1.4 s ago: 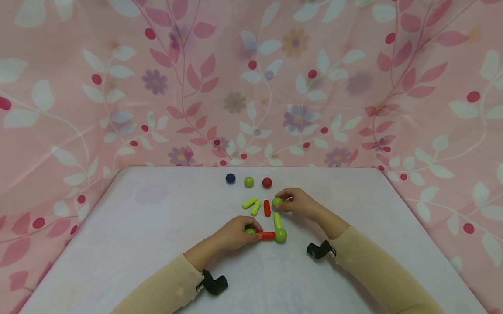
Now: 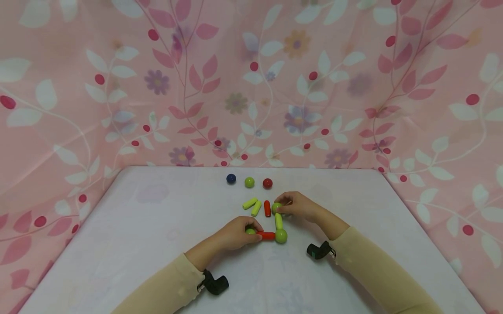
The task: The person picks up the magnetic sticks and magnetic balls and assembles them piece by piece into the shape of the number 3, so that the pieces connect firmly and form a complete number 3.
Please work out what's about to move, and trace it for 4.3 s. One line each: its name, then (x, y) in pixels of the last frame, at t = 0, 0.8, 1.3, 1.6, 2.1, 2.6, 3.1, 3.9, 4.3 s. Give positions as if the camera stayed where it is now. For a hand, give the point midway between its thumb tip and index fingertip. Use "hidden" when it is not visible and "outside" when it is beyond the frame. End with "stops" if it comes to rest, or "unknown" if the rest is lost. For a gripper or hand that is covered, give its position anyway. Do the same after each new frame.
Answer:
left hand: (261, 237) (261, 237) (261, 237) (261, 237) (261, 236) (261, 237) (261, 237) (264, 219) (264, 209)
right hand: (274, 208) (274, 208) (277, 206) (279, 207) (280, 216) (280, 220) stops

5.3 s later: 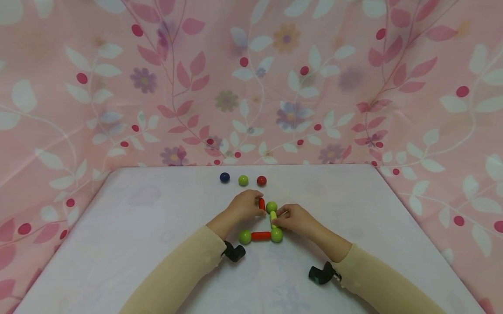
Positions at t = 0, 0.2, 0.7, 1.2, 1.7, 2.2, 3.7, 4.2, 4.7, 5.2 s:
red magnetic stick: (262, 206) (262, 206) (259, 206) (256, 205) (259, 200) (260, 196) (268, 195) stops
left hand: (262, 206) (262, 207) (259, 209) (255, 208) (258, 201) (261, 196) (267, 193) stops

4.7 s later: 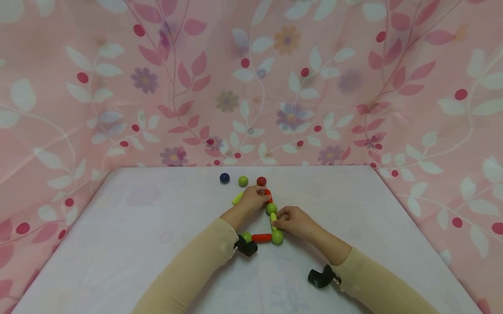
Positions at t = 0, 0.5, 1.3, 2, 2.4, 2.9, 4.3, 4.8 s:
left hand: (267, 194) (267, 195) (266, 196) (262, 186) (260, 181) (260, 178) (261, 181) (266, 180)
right hand: (273, 223) (273, 223) (273, 222) (271, 210) (271, 212) stops

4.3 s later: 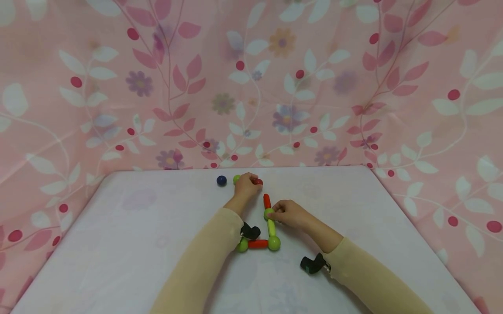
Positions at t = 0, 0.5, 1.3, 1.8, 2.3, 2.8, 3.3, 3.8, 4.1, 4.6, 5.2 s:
red magnetic ball: (259, 183) (264, 184) (266, 188) stops
left hand: (258, 183) (262, 182) (263, 187) (264, 189) (264, 189) (264, 189) (263, 190) (257, 188) (252, 190) (244, 195) (240, 199)
right hand: (268, 217) (268, 216) (268, 216) (268, 216) (269, 216) (268, 216) (268, 216) (268, 216) (269, 216) (272, 211) (273, 192)

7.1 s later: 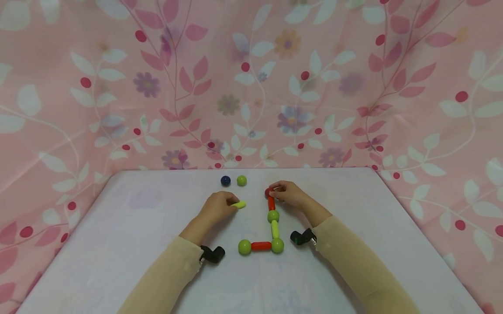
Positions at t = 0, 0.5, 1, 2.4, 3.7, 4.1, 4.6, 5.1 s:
yellow magnetic stick: (239, 205) (238, 203) (250, 194) (259, 195) stops
left hand: (236, 206) (236, 204) (248, 196) (255, 194) (252, 192) (246, 184) (243, 177) (244, 177)

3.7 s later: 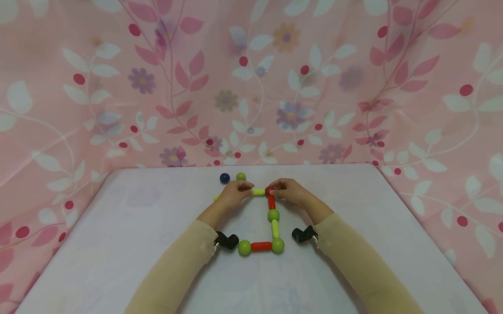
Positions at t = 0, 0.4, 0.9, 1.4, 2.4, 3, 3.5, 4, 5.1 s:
green magnetic ball: (241, 177) (241, 177) (240, 176) (241, 177) (244, 182) (244, 187) (241, 191) stops
left hand: (251, 190) (245, 182) (241, 175) (243, 175) (246, 181) (245, 187) (242, 191) stops

